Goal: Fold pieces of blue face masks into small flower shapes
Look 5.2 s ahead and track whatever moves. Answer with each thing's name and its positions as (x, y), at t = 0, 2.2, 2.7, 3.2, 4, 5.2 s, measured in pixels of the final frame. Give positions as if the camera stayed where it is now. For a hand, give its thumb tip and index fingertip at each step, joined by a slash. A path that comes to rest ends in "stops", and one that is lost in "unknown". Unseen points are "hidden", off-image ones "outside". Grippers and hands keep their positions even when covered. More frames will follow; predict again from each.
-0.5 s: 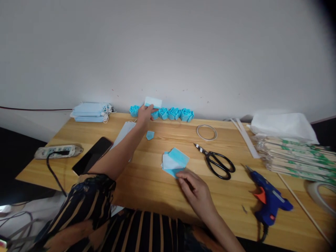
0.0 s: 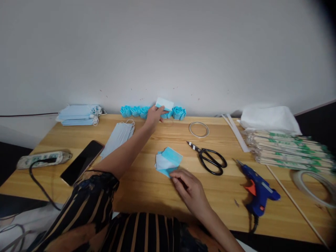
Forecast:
blue and white mask piece: (165, 104) hidden hidden (122, 109) (157, 146) (159, 148)
row of blue mask roses: (145, 112) hidden hidden (126, 112) stops
single blue mask rose: (179, 113) (179, 113) (179, 113) (178, 113) (161, 112) (156, 114)

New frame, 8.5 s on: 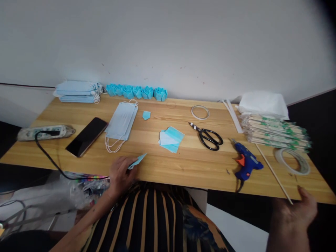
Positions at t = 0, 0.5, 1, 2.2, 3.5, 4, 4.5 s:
blue and white mask piece: (138, 161) (136, 161) (161, 139) (170, 138) stops
left hand: (134, 162)/(137, 161) (133, 161)/(136, 161) (160, 140)/(159, 143) (166, 137)/(170, 138) stops
right hand: (293, 181)/(294, 168) (300, 183)/(291, 167) (269, 137)/(251, 131) (159, 99)/(163, 92) (166, 92)/(168, 86) (158, 101)/(153, 100) (150, 101)/(145, 101)

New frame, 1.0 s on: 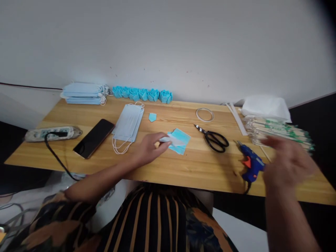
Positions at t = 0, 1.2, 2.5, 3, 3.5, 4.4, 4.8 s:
blue and white mask piece: (170, 141) (178, 140) stops
left hand: (170, 142)/(168, 144) (174, 139)/(177, 140) stops
right hand: (278, 140)/(258, 133) (164, 102)/(168, 95) (172, 95)/(174, 89) (165, 104)/(159, 102) (156, 103)/(151, 103) (169, 103)/(172, 92) (162, 101)/(163, 95)

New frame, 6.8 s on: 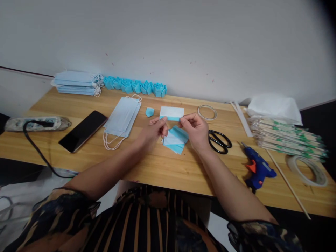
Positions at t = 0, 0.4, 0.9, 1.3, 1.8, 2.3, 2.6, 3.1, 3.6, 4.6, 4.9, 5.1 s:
blue and white mask piece: (172, 113) (173, 114) (168, 116) (169, 119) (169, 119) (171, 120) (170, 121) (174, 120) (178, 127) (171, 129) stops
left hand: (171, 115)/(164, 132) (170, 115)/(166, 131) (170, 116)/(168, 127) (170, 120)/(169, 127) (173, 122)/(171, 130) (177, 123)/(175, 131) (176, 126)/(173, 132) (172, 124)/(169, 128) (176, 127)/(174, 131) (173, 123)/(169, 131) (174, 124)/(170, 130) (172, 123)/(170, 128)
right hand: (180, 119)/(183, 121) (181, 120)/(185, 120) (179, 123)/(181, 115) (178, 126)/(170, 123) (175, 126)/(175, 127) (177, 124)/(177, 126) (176, 125)/(177, 124) (169, 131)/(170, 122) (178, 123)/(179, 124) (179, 128)/(174, 129) (178, 129)/(172, 130) (180, 127)/(174, 125)

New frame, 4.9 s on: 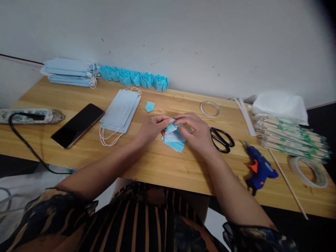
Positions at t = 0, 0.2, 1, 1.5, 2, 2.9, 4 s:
blue and white mask piece: (172, 127) (173, 128) (176, 127) (176, 118) (176, 116) (177, 117) (178, 120)
left hand: (176, 121)/(171, 127) (173, 119)/(170, 125) (178, 123)/(172, 128) (176, 120)/(171, 125) (174, 119)/(174, 123) (175, 121)/(174, 127) (171, 115)/(170, 121)
right hand: (179, 126)/(173, 127) (182, 124)/(175, 122) (178, 122)/(180, 125) (188, 116)/(185, 116) (179, 122)/(180, 126) (180, 123)/(182, 126) (178, 120)/(182, 125)

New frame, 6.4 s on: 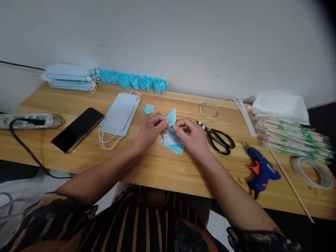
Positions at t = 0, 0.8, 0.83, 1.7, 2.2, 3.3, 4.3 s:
blue and white mask piece: (172, 119) (174, 121) (174, 122) (177, 123) (177, 123) (176, 124) (175, 125)
left hand: (173, 119)/(168, 127) (174, 121)/(168, 129) (175, 122)/(169, 130) (172, 119)/(169, 129) (177, 126)/(171, 132) (171, 124)/(169, 123) (177, 124)/(170, 130)
right hand: (174, 127)/(176, 131) (180, 120)/(178, 120) (179, 121)/(178, 123) (178, 123)/(181, 129) (177, 123)/(180, 129) (175, 124)/(182, 132) (175, 127)/(181, 134)

